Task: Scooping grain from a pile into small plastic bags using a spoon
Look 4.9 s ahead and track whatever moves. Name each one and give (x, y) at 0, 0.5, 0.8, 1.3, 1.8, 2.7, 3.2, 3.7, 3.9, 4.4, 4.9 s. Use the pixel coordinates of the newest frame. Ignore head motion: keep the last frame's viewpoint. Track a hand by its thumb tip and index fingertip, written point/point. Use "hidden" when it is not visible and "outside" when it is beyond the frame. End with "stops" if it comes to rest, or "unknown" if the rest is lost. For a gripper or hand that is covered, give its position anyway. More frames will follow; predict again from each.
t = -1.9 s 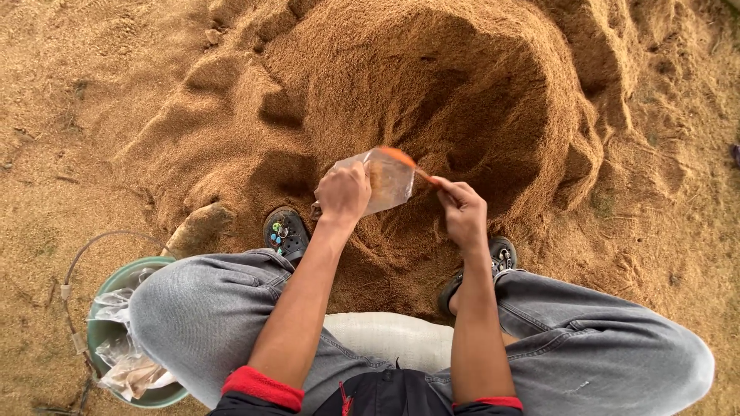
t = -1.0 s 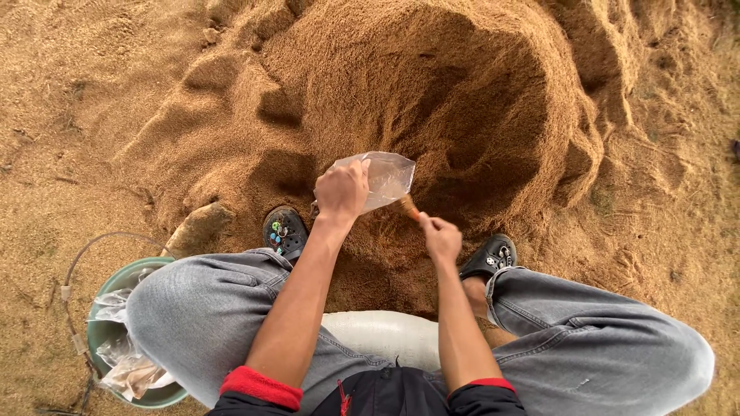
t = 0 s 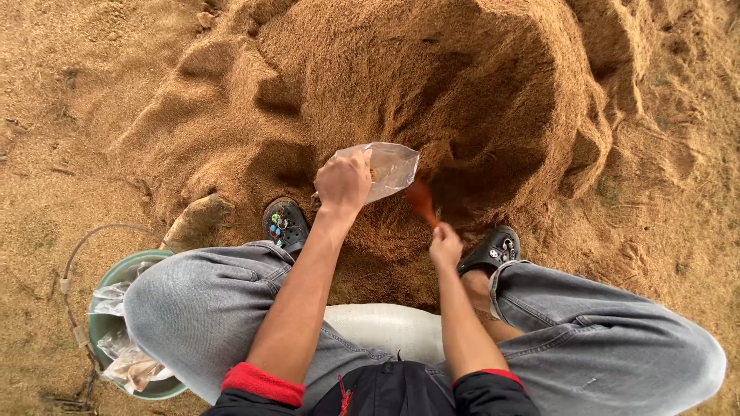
clear plastic bag: (382, 171) (381, 173) (380, 173) (381, 173) (377, 171) (381, 172) (378, 174) (383, 182) (385, 187) (382, 189) (412, 209)
orange plastic spoon: (424, 208) (396, 215) (457, 179) (401, 164) (413, 192) (445, 169) (406, 165) (407, 212) (385, 225) (451, 186) (431, 214)
left hand: (366, 154)/(357, 168) (366, 155)/(356, 167) (365, 156)/(355, 168) (365, 155)/(357, 167) (359, 155)/(353, 168) (364, 155)/(353, 173) (363, 152)/(352, 171) (357, 171)/(374, 163) (361, 176)/(373, 183) (355, 193)/(371, 162) (385, 208)/(404, 177)
right hand: (437, 227)/(435, 223) (416, 219)/(417, 225) (476, 187)/(483, 198) (438, 181)/(429, 171) (421, 211)/(417, 202) (466, 179)/(466, 195) (436, 185)/(431, 172) (415, 236)/(410, 227) (397, 237)/(395, 233) (470, 201)/(475, 209) (450, 224)/(447, 223)

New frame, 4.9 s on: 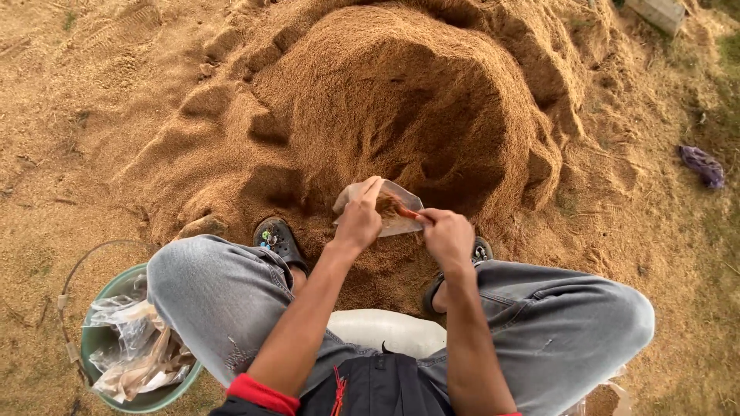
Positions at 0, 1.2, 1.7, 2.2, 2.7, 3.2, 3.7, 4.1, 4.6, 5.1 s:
clear plastic bag: (387, 209) (361, 182) (360, 183) (363, 184) (363, 176) (366, 175) (370, 182) (369, 195) (360, 197) (356, 187)
orange plastic spoon: (404, 211) (408, 195) (411, 162) (377, 175) (450, 98) (396, 172) (403, 201) (411, 183) (393, 189) (417, 157)
left hand: (364, 210)/(378, 182) (339, 195)/(343, 167) (345, 204)/(347, 172) (350, 202)/(341, 164) (353, 193)/(344, 160) (353, 191)/(349, 161) (345, 200)/(354, 167) (343, 207)/(352, 174) (343, 204)/(348, 169) (334, 198)/(335, 162)
right hand: (420, 218)/(418, 219) (418, 204)/(415, 209) (430, 174)/(431, 183) (408, 181)/(406, 179) (474, 119)/(469, 113) (418, 196)/(409, 189) (414, 213)/(412, 213) (429, 191)/(425, 202) (417, 189)/(420, 200) (444, 183)/(440, 180)

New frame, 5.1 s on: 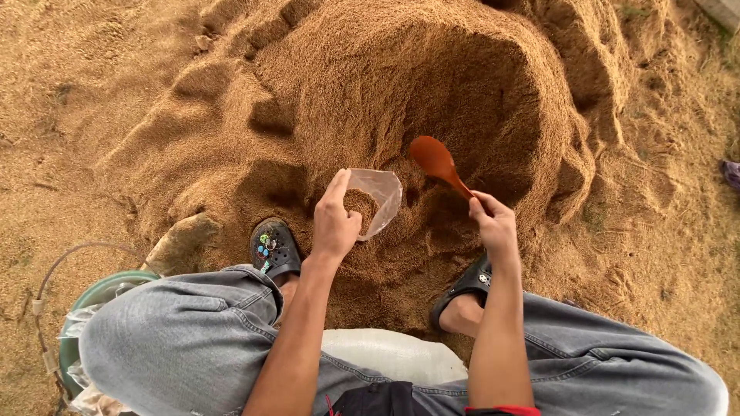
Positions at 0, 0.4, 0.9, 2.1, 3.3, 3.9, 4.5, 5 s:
orange plastic spoon: (443, 168) (410, 228) (440, 185) (490, 107) (435, 182) (458, 163) (424, 223) (436, 183)
left hand: (345, 214)/(348, 172) (356, 215)/(361, 177) (352, 210)/(358, 175) (363, 206)/(369, 173) (357, 199)/(347, 207) (354, 220)/(349, 236) (352, 206)/(344, 214) (355, 199)/(350, 213)
right hand: (472, 201)/(467, 196) (423, 246)/(420, 245) (467, 199)/(464, 212) (492, 142)/(486, 133) (457, 199)/(453, 211) (471, 207)/(467, 199) (437, 236)/(432, 244) (457, 198)/(458, 212)

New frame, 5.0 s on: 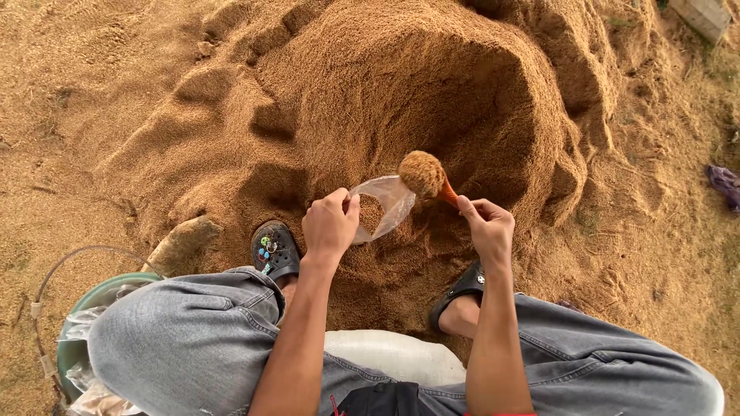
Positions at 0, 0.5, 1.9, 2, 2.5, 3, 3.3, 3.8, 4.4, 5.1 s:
orange plastic spoon: (436, 185) (462, 197) (482, 153) (490, 158) (519, 123) (479, 174) (431, 195) (429, 186) (451, 208) (422, 207)
right hand: (456, 199)/(457, 213) (466, 230)/(463, 225) (483, 192)/(485, 177) (495, 192)/(495, 178) (509, 163)/(513, 142) (479, 198)/(477, 195) (442, 207)/(442, 211) (451, 201)/(449, 205) (452, 235)/(450, 234) (434, 223)/(428, 231)

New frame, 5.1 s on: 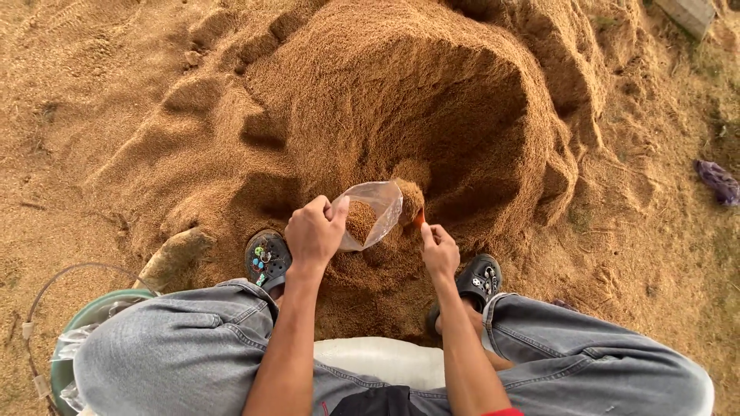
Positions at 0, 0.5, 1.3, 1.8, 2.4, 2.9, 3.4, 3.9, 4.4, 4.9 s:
orange plastic spoon: (415, 209) (390, 201) (398, 238) (418, 190) (426, 240) (402, 227) (403, 192) (458, 208) (418, 206) (398, 193)
left hand: (347, 201)/(334, 225) (345, 203)/(327, 232) (339, 221)/(332, 235) (340, 219)/(333, 234) stops
right hand: (428, 224)/(422, 233) (411, 216)/(416, 214) (412, 251)/(410, 254) (435, 200)/(435, 209) (425, 265)/(425, 259) (413, 235)/(411, 247) (432, 201)/(435, 205) (455, 236)/(453, 232) (433, 221)/(429, 232) (429, 200)/(429, 206)

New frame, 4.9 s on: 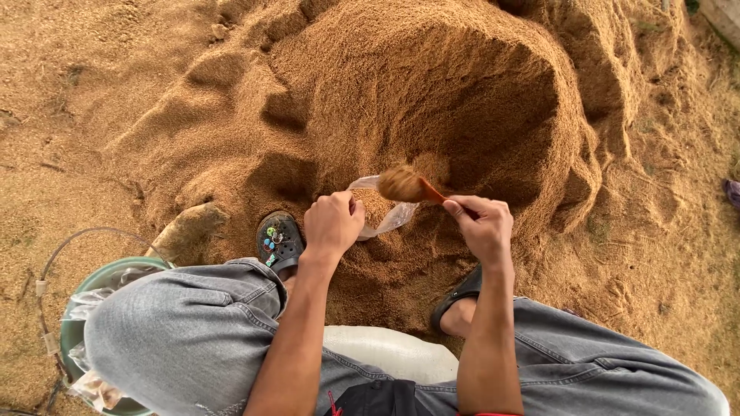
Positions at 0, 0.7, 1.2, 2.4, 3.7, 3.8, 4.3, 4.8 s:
orange plastic spoon: (419, 187) (408, 238) (442, 197) (419, 235) (418, 228) (430, 212) (425, 200) (421, 241)
left hand: (360, 206)/(353, 222) (360, 208)/(353, 223) (359, 188)/(353, 201) (355, 198)/(355, 180) (343, 229)/(356, 206) (343, 228)/(354, 207) (340, 224)/(352, 202) (339, 228)/(350, 201)
right hand: (451, 197)/(449, 203) (420, 250)/(417, 249) (460, 212)/(457, 228) (438, 248)/(435, 258) (430, 243)/(427, 248) (443, 232)/(441, 238) (463, 221)/(462, 217) (430, 265)/(428, 264)

